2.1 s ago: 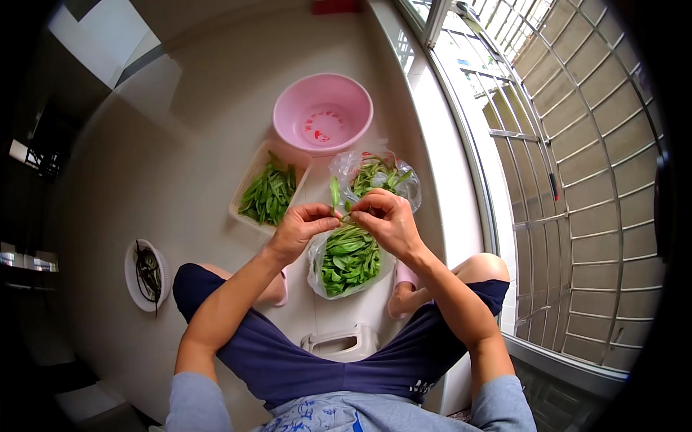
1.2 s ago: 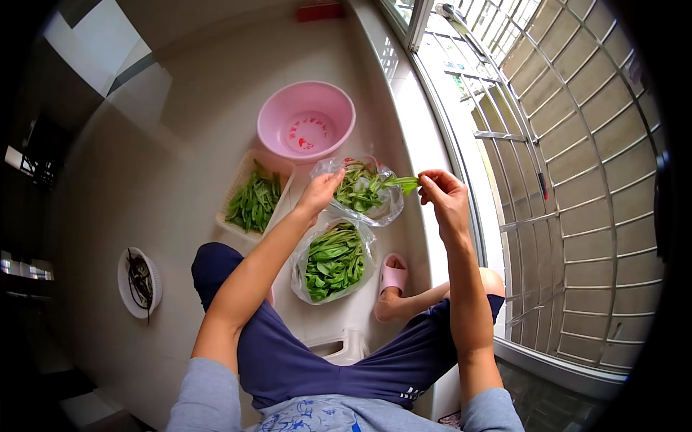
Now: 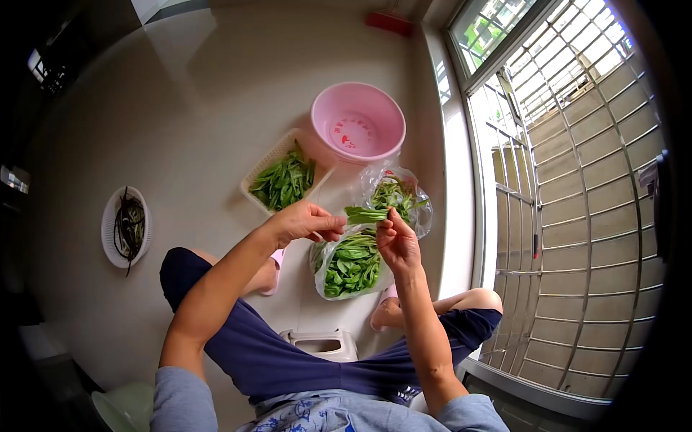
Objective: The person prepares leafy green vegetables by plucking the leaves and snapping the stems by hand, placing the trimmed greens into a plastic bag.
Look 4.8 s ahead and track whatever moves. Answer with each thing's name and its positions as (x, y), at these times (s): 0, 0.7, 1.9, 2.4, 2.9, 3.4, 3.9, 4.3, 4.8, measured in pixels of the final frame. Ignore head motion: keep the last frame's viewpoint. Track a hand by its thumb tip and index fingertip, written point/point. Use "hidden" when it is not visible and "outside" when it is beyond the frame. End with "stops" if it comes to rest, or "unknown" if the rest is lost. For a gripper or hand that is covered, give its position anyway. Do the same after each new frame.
leafy green sprig: (368, 215) (363, 232) (354, 240) hidden hidden hidden hidden hidden hidden
leafy green sprig: hidden hidden hidden hidden hidden hidden (375, 262) (381, 268) (387, 253)
left hand: (345, 220)/(339, 232) (351, 254)/(350, 260) (343, 253)/(337, 255) (381, 215)/(374, 209) (359, 201)/(352, 197) (350, 210)/(342, 207) (336, 231)/(329, 226) (361, 261)/(378, 249) (384, 241)/(383, 244)
right hand: (397, 211)/(391, 208) (394, 218)/(386, 217) (351, 251)/(344, 247) (423, 211)/(422, 210) (377, 232)/(376, 231) (376, 264)/(373, 265) (389, 250)/(387, 254) (406, 245)/(400, 248) (420, 229)/(419, 212)

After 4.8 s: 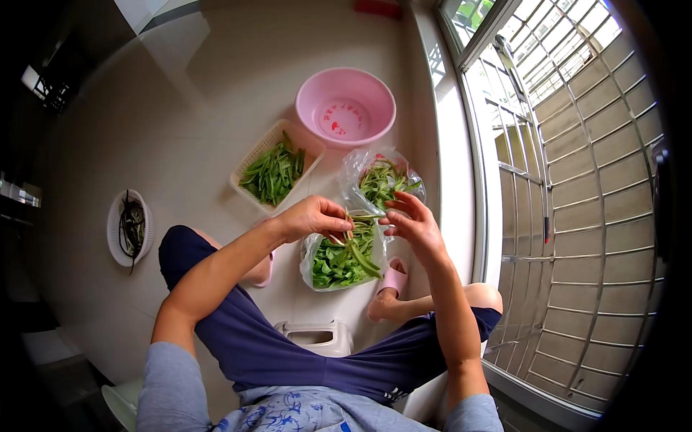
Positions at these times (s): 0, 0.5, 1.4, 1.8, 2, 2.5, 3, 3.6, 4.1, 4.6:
leafy green sprig: (356, 240) (353, 236) (356, 223) (349, 228) (355, 238) (356, 250) (367, 254) (350, 234) (353, 242) (366, 243)
left hand: (349, 226)/(351, 230) (352, 217)/(349, 222) (339, 207)/(342, 208) (345, 215)/(349, 218) (346, 214)/(348, 220) (350, 222)/(347, 227) (357, 226)/(351, 230) (353, 214)/(345, 220) (353, 213)/(347, 220) (356, 212)/(351, 219)
right hand: (391, 212)/(394, 194) (362, 241)/(363, 233) (372, 238)/(376, 230) (361, 246)/(365, 239) (364, 243)/(361, 241) (363, 242)/(360, 248) (368, 239)/(363, 242) (360, 236)/(363, 238) (359, 239)/(358, 242) (372, 232)/(368, 236)

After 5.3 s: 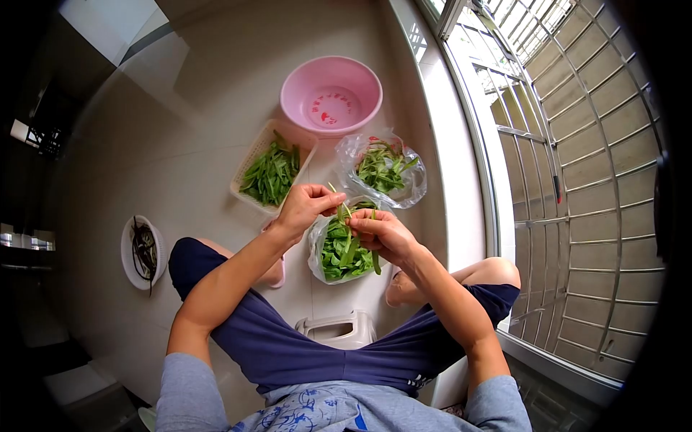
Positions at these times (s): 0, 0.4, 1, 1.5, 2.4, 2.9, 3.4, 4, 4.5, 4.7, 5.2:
leafy green sprig: (351, 228) (392, 219) (478, 194) (371, 206) hidden hidden hidden hidden hidden hidden hidden
leafy green sprig: hidden hidden hidden hidden hidden (358, 252) (357, 220) (357, 208) (355, 207) (345, 226) (415, 200)
left hand: (343, 196)/(339, 205) (350, 196)/(356, 198) (381, 157)/(378, 163) (274, 115)/(279, 112) (187, 138)/(196, 128) (240, 137)/(249, 129) (321, 227)/(339, 212) (334, 218)/(342, 215) (333, 211)/(337, 215) (338, 215)/(340, 219) (350, 208)/(355, 209)
right hand: (355, 220)/(354, 222) (396, 204)/(392, 203) (495, 166)/(488, 165) (373, 188)/(370, 187) (356, 228)/(355, 229) (358, 251)/(359, 248) (373, 219)/(371, 223) (380, 198)/(378, 201) (382, 197)/(379, 187) (357, 219)/(351, 213) (410, 176)/(404, 173)

